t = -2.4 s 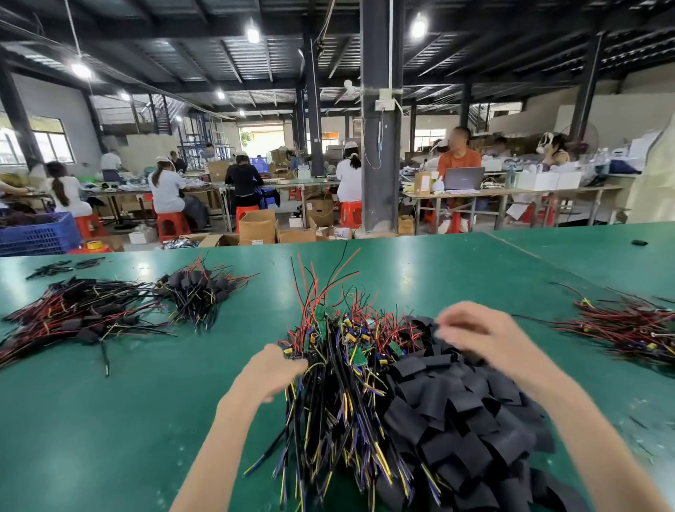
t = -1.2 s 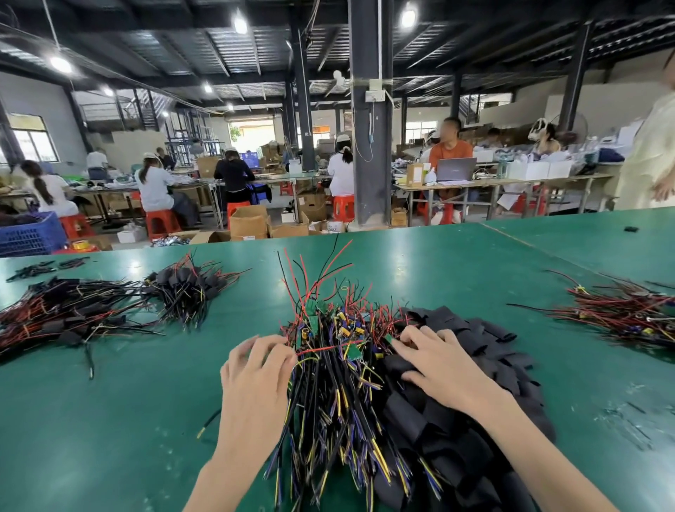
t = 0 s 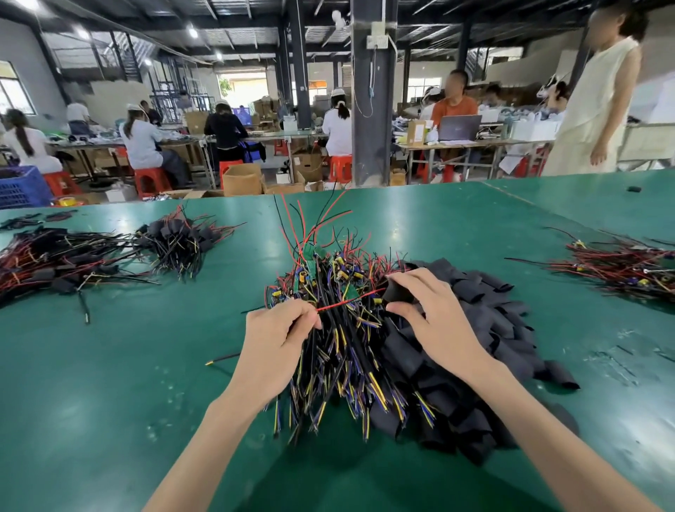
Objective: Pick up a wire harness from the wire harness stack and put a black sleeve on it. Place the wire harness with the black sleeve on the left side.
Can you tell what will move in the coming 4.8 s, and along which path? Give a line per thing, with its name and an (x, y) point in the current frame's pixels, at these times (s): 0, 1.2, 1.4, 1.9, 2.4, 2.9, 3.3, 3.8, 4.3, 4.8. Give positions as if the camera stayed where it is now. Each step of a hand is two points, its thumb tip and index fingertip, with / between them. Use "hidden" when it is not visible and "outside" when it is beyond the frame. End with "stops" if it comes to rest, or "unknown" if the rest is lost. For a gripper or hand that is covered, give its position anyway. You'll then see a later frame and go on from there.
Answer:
wire harness with small circuit board: (306, 314) (329, 325) (332, 325) (335, 328) (332, 332) (228, 279) (186, 345) (183, 354) stops
black sleeve: (399, 289) (360, 319) (358, 320) (358, 318) (348, 330) (242, 266) (191, 339) stops
wire harness with small circuit board: hidden hidden hidden hidden hidden hidden hidden (302, 258) (303, 243) (283, 197)
left hand: (310, 310)/(318, 329) (343, 323)/(339, 313) (346, 326)/(336, 302) (331, 325)/(339, 313) (336, 334)/(336, 313) (229, 279)/(231, 267) (185, 336)/(167, 360) (313, 258)/(296, 256) (314, 236)/(306, 235) (290, 184)/(295, 187)
right hand: (388, 301)/(387, 277) (366, 321)/(357, 292) (362, 325)/(357, 297) (368, 322)/(359, 292) (358, 336)/(346, 307) (397, 284)/(399, 258) (430, 294)/(420, 289) (417, 307)/(403, 303) (423, 299)/(409, 295) (384, 343)/(404, 337)

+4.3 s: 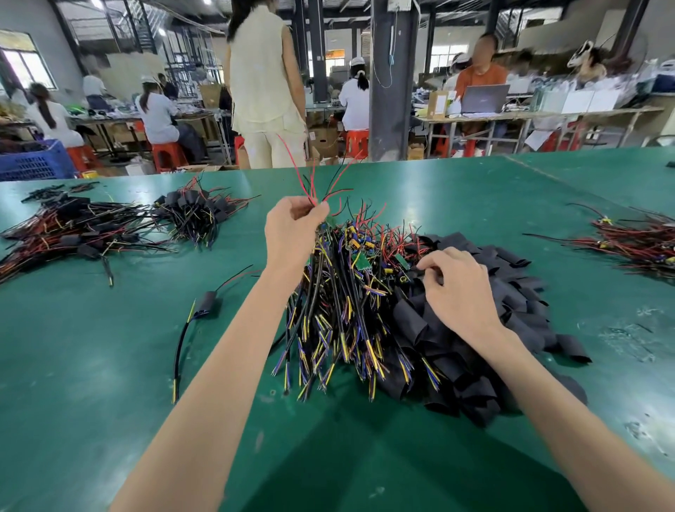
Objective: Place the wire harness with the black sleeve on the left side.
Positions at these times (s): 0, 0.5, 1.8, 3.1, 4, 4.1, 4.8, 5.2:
wire harness with small circuit board: (314, 211) (294, 160) (313, 287) (341, 300) (343, 293) (343, 294) (336, 296) (336, 297)
black sleeve: hidden (425, 291) (405, 268) (373, 288) (371, 285) (370, 287) (362, 296) (360, 295)
left hand: (325, 205)/(317, 204) (301, 147)/(306, 150) (313, 287)/(326, 287) (334, 307)/(336, 282) (335, 295)/(340, 284) (333, 294)/(340, 283) (338, 299)/(341, 270) (338, 297)/(342, 266)
right hand: (434, 270)/(420, 267) (393, 311)/(412, 306) (396, 288)/(396, 258) (388, 306)/(369, 273) (375, 300)/(367, 264) (371, 303)/(364, 269) (360, 311)/(356, 279) (357, 306)/(356, 275)

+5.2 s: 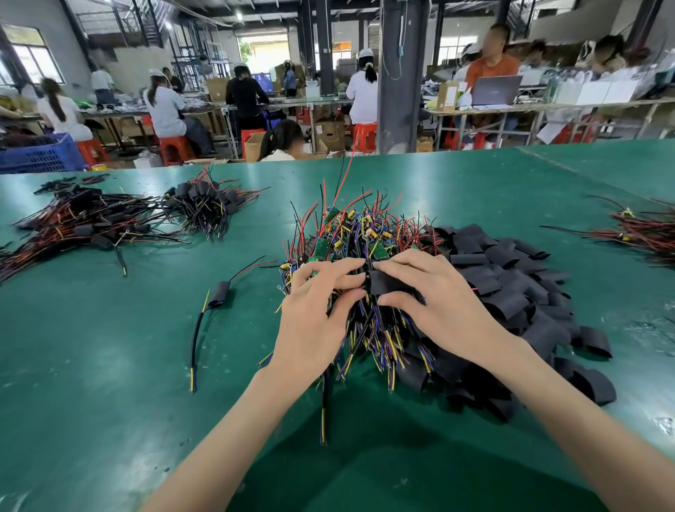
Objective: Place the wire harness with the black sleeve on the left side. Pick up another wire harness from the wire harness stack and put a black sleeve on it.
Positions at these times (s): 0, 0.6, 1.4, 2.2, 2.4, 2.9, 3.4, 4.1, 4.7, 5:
wire harness with small circuit board: (364, 282) (340, 276) (218, 288) (195, 315) stops
black sleeve: (386, 282) (361, 274) (221, 294) (198, 303) stops
wire harness with small circuit board: hidden hidden hidden (320, 240) (326, 215) (283, 217) (310, 257) (320, 264) (352, 291) (360, 286)
black sleeve: hidden hidden hidden hidden hidden (457, 292) (446, 256) (425, 259) (393, 283) (393, 283)
left hand: (359, 286)/(364, 254) (337, 279)/(344, 249) (208, 309)/(219, 290) (321, 242)/(319, 233) (315, 220)/(320, 209) (323, 199)/(317, 202) (310, 256)/(324, 261) (318, 266)/(331, 271) (353, 291)/(365, 248) (365, 295)/(353, 257)
right hand: (377, 295)/(375, 264) (373, 292)/(373, 251) (439, 262)/(433, 263) (450, 264)/(442, 261) (454, 263)/(446, 258) (435, 307)/(426, 286) (431, 270)/(436, 239) (414, 277)/(409, 248) (386, 299)/(387, 266) (383, 299)/(386, 264)

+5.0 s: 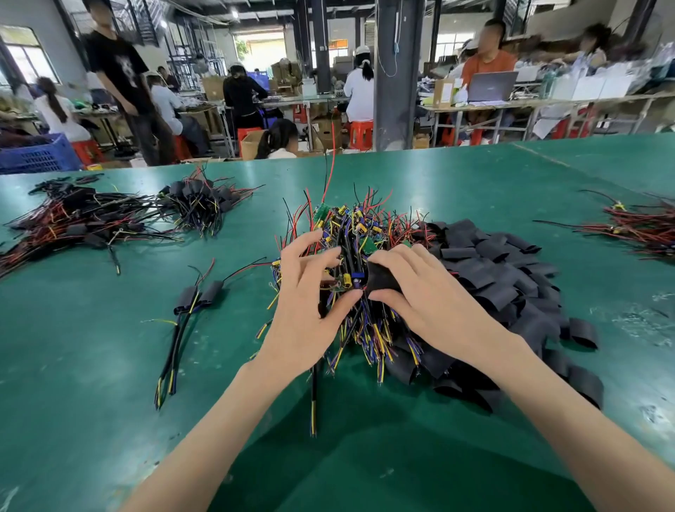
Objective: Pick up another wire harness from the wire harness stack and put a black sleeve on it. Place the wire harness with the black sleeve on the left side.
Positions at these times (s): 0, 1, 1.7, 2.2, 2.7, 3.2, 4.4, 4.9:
wire harness with small circuit board: (348, 281) (351, 289) (341, 296) (251, 228) (217, 295) hidden hidden (224, 310)
black sleeve: (381, 278) (373, 288) (363, 303) (267, 213) (221, 290) (227, 295) stops
wire harness with small circuit board: hidden hidden hidden (321, 213) (321, 213) (320, 212) (276, 64) (286, 243)
black sleeve: hidden hidden hidden hidden hidden (476, 235) (450, 233) (414, 261)
left hand: (354, 290)/(341, 252) (357, 297)/(353, 268) (354, 306)/(348, 281) (259, 233)/(246, 204) (215, 300)/(207, 295) (324, 208)/(321, 213) (286, 75)/(284, 49) (290, 243)/(298, 242)
right hand: (371, 293)/(374, 259) (368, 297)/(368, 271) (362, 311)/(357, 280) (472, 257)/(456, 252) (454, 289)/(456, 277) (468, 234)/(481, 224) (435, 240)/(451, 225) (401, 274)/(409, 249)

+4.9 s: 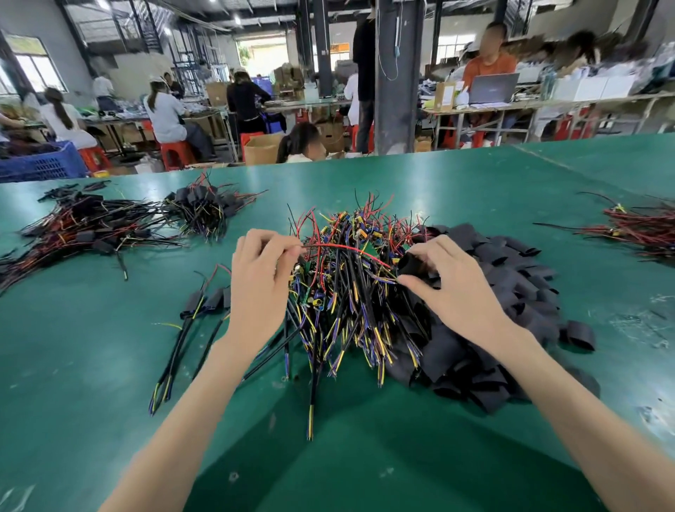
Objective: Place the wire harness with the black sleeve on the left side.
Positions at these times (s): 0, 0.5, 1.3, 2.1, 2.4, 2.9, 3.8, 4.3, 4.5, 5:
wire harness with small circuit board: (287, 249) (292, 250) (298, 259) (295, 260) (293, 259) (300, 267) (352, 284) (356, 288) stops
black sleeve: (412, 265) (407, 265) (405, 258) (409, 259) (402, 261) (401, 261) (379, 284) (382, 284) (382, 288) (377, 292)
left hand: (292, 248)/(299, 247) (294, 250)/(302, 248) (305, 261)/(310, 256) (301, 258)/(305, 254) (296, 258)/(302, 253) (313, 265)/(318, 259) (344, 289)/(351, 263) (343, 293)/(354, 266) (341, 293)/(356, 270) (358, 303)/(355, 269)
right hand: (399, 277)/(407, 253) (396, 279)/(400, 256) (394, 271)/(399, 249) (396, 273)/(400, 249) (391, 277)/(392, 250) (391, 275)/(392, 248) (374, 297)/(368, 265) (374, 297)/(368, 265) (374, 298)/(367, 264) (370, 303)/(366, 276)

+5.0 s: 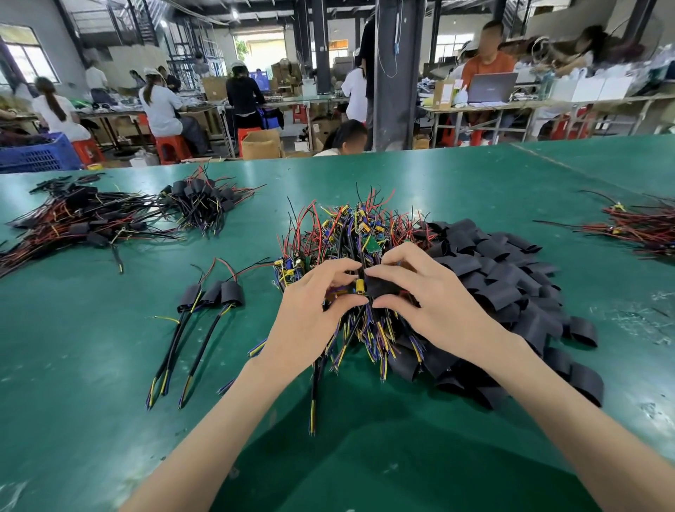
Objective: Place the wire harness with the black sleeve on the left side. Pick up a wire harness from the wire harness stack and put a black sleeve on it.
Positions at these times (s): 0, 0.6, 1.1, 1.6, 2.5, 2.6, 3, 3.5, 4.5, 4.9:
wire harness with small circuit board: (359, 285) (362, 283) (357, 289) (345, 288) (346, 284) (320, 254) (201, 285) hidden hidden hidden
black sleeve: (381, 286) (383, 281) (375, 290) (366, 290) (363, 288) (338, 248) (202, 278) hidden hidden hidden
wire harness with small circuit board: hidden hidden hidden hidden hidden hidden hidden hidden (347, 210) (346, 116)
black sleeve: hidden hidden hidden hidden hidden hidden hidden (463, 255) (447, 259) (450, 255)
left hand: (361, 297)/(358, 262) (352, 291)/(356, 280) (362, 300)/(358, 276) (369, 308)/(355, 282) (354, 292)/(351, 272) (324, 261)/(321, 242) (194, 288)/(198, 271) (239, 265)/(238, 257) (349, 198)/(349, 198) (355, 120)/(344, 108)
right hand: (374, 297)/(369, 269) (374, 294)/(371, 264) (375, 300)/(363, 269) (384, 313)/(347, 286) (369, 296)/(353, 266) (399, 254)/(393, 229) (464, 271)/(445, 254) (457, 267)/(464, 246) (438, 270)/(445, 249) (440, 267)/(448, 244)

